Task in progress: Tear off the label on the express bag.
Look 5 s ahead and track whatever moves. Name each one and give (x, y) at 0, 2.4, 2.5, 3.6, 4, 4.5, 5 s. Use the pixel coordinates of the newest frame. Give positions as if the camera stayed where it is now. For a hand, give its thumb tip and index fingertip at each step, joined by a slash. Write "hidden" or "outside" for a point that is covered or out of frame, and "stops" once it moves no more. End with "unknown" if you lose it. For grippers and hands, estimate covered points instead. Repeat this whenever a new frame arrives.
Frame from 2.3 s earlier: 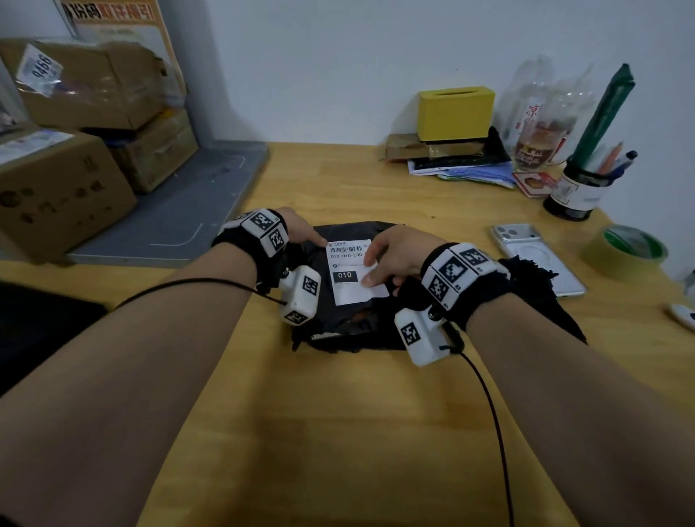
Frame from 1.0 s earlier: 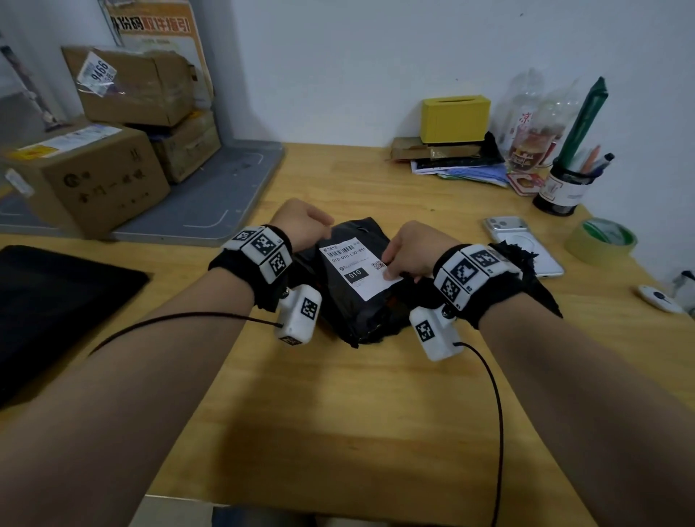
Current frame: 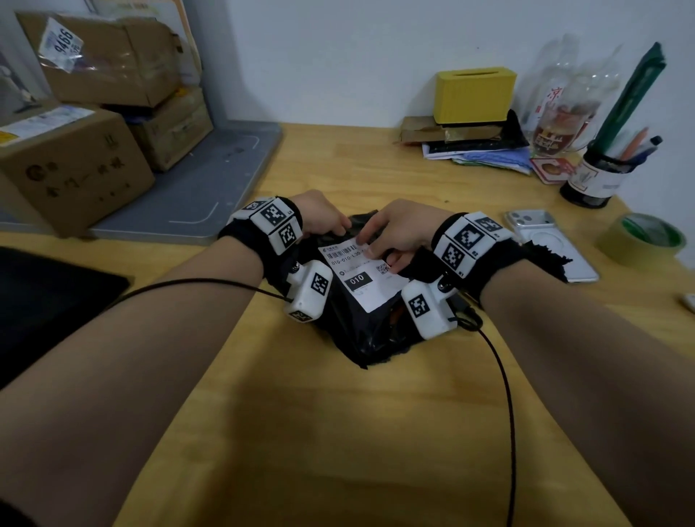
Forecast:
left hand: (345, 231)/(351, 224) (347, 174)/(340, 231) (348, 174)/(342, 230) (341, 196)/(350, 239) (341, 192)/(348, 235) (335, 187)/(340, 234) (336, 194)/(337, 234)
right hand: (367, 257)/(359, 249) (360, 233)/(358, 230) (360, 235)/(363, 239) (400, 270)/(415, 279) (347, 245)/(359, 237) (350, 244)/(367, 242) (357, 250)/(361, 251)

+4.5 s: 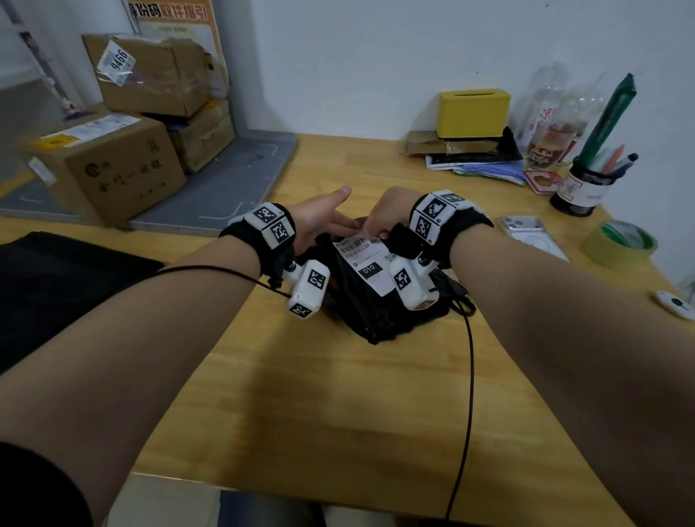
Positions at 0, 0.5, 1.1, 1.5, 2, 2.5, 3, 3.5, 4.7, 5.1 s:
white shipping label: (369, 265) (370, 267) (373, 271) (373, 272) (378, 274) (377, 273) (378, 270) (376, 271) (386, 275) (387, 277)
left hand: (350, 189)/(352, 231) (351, 195)/(349, 231) (356, 206)/(352, 239) (356, 209)/(352, 240) (358, 213)/(357, 242) (380, 236)/(370, 250) (375, 220)/(365, 251) (355, 201)/(360, 251) (355, 219)/(366, 253) (358, 222)/(368, 255)
right hand: (361, 239)/(376, 238) (367, 244)/(371, 246) (368, 251)/(374, 251) (371, 252)/(376, 253) (384, 257)/(385, 257) (395, 251)/(389, 253) (385, 248)/(372, 228) (370, 248)/(367, 248) (391, 249)/(385, 255) (397, 255)/(390, 258)

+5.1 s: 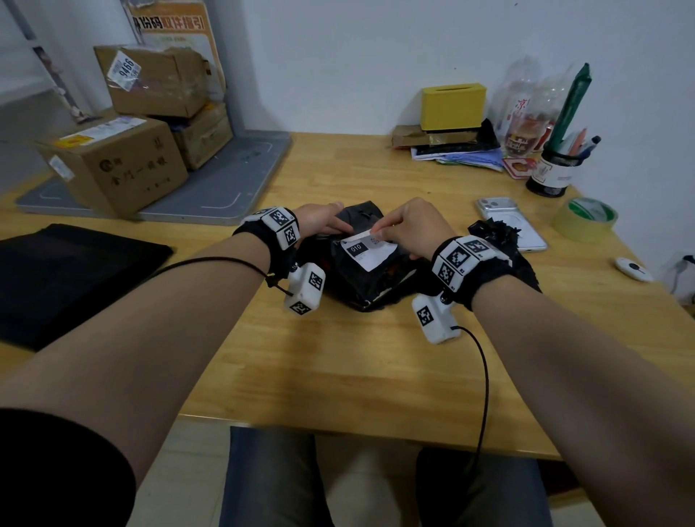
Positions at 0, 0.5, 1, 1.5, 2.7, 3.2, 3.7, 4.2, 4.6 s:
torn black express bag: (365, 261) (367, 260) (366, 259) (367, 260) (375, 260) stops
white shipping label: (368, 250) (371, 251) (372, 252) (375, 253) (384, 256) (391, 255) (399, 253) (411, 255) (420, 257)
left hand: (342, 203)/(353, 233) (344, 208)/(355, 235) (347, 210)/(355, 235) (348, 217)/(355, 236) (353, 221)/(361, 236) stops
right hand: (377, 230)/(370, 233) (386, 233)/(379, 235) (393, 233)/(387, 237) (396, 236)/(389, 238) (413, 245)/(405, 248) (425, 248)/(417, 248) (438, 248)/(429, 248) (449, 249)/(440, 249) (459, 252)/(451, 252)

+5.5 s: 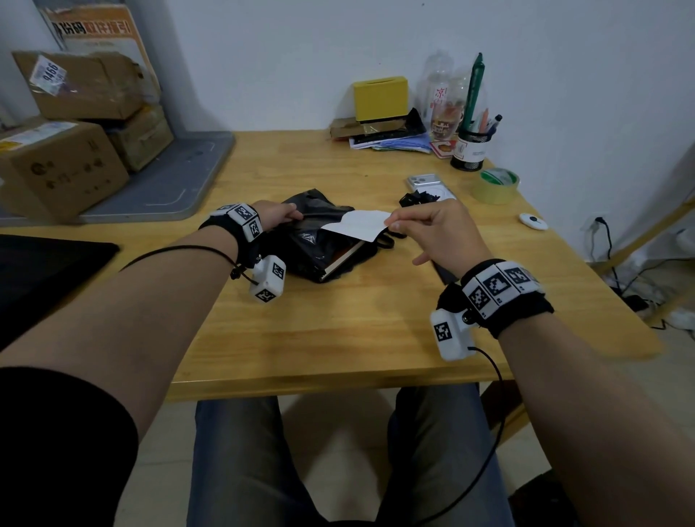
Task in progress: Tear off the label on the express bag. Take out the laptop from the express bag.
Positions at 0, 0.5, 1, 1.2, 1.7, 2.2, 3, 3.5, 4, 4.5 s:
torn black express bag: (324, 237) (318, 239) (307, 243) (307, 243) (307, 243) (307, 243) (330, 234) (324, 234) (316, 230) (312, 228)
white shipping label: (358, 225) (387, 253) (345, 329) (345, 362) stops
brown leather notebook: hidden hidden hidden hidden hidden hidden (344, 249) (344, 247) (337, 244) (355, 216)
left hand: (296, 205)/(304, 219) (313, 189)/(309, 194) (335, 285)/(332, 286) (330, 324)/(327, 319) (334, 344)/(332, 325) (337, 270)/(334, 262) (336, 220)/(329, 222) (323, 218)/(321, 220) (321, 213)/(318, 213) (264, 201)/(254, 212)
right hand: (394, 223)/(385, 221) (401, 212)/(397, 208) (350, 289)/(345, 291) (351, 335)/(344, 329) (360, 350)/(345, 337) (372, 268)/(369, 273) (365, 236)/(371, 245) (357, 233)/(373, 242) (345, 227)/(359, 233) (351, 193)/(365, 199)

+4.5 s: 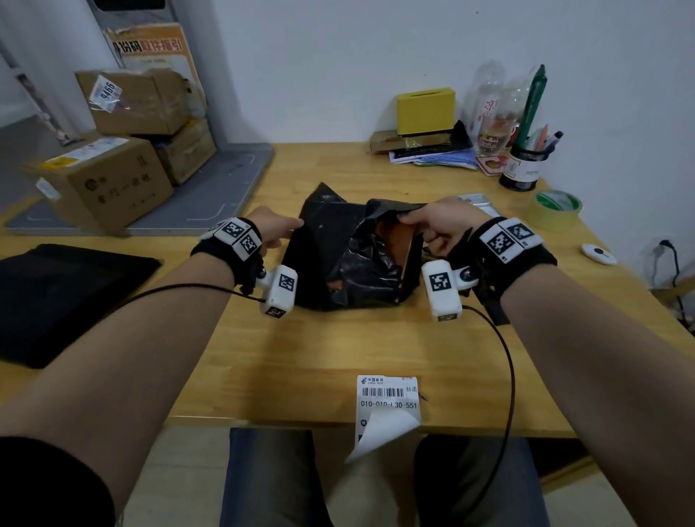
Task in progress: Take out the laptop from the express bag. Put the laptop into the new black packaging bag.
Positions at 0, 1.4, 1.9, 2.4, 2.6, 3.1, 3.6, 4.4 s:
torn black express bag: (350, 252) (312, 243) (311, 244) (298, 219) (286, 193) (348, 204) (398, 204) (496, 233)
brown leather notebook: (397, 243) hidden hidden (397, 194) stops
left hand: (302, 222)/(291, 233) (254, 222)/(251, 218) (252, 228)/(258, 218) (238, 200)/(254, 185) (242, 167)/(255, 150) (323, 155)/(340, 142) (343, 166)/(357, 151) (453, 212)/(458, 216)

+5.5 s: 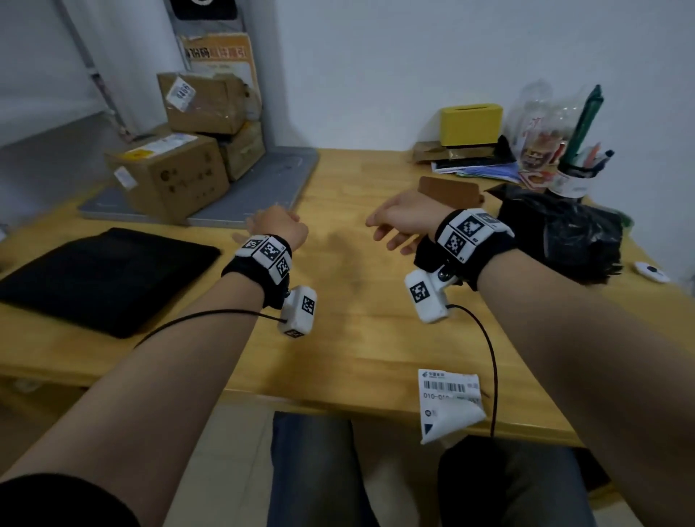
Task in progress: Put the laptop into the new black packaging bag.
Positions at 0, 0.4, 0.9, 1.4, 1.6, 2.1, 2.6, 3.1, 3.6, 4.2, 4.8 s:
smooth folded black packaging bag: (111, 278) (111, 278) (95, 279) (95, 278) (99, 276) (250, 257) (333, 261) stops
left hand: (300, 232)/(302, 228) (239, 267)/(224, 275) (219, 262)/(212, 271) (193, 263)/(179, 265) (191, 258)/(184, 263) (337, 265)/(339, 253) (389, 267)/(391, 266) (388, 275)/(386, 268) (379, 273)/(382, 265) (387, 258)/(377, 268) (367, 269)/(367, 267)
right hand: (372, 219)/(370, 225) (328, 232)/(331, 237) (323, 242)/(325, 246) (314, 244)/(317, 249) (317, 244)/(320, 249) (357, 230)/(358, 237) (393, 244)/(400, 251) (399, 260)/(404, 269) (391, 261)/(397, 289) (371, 269)/(371, 273) (372, 256)/(378, 270)

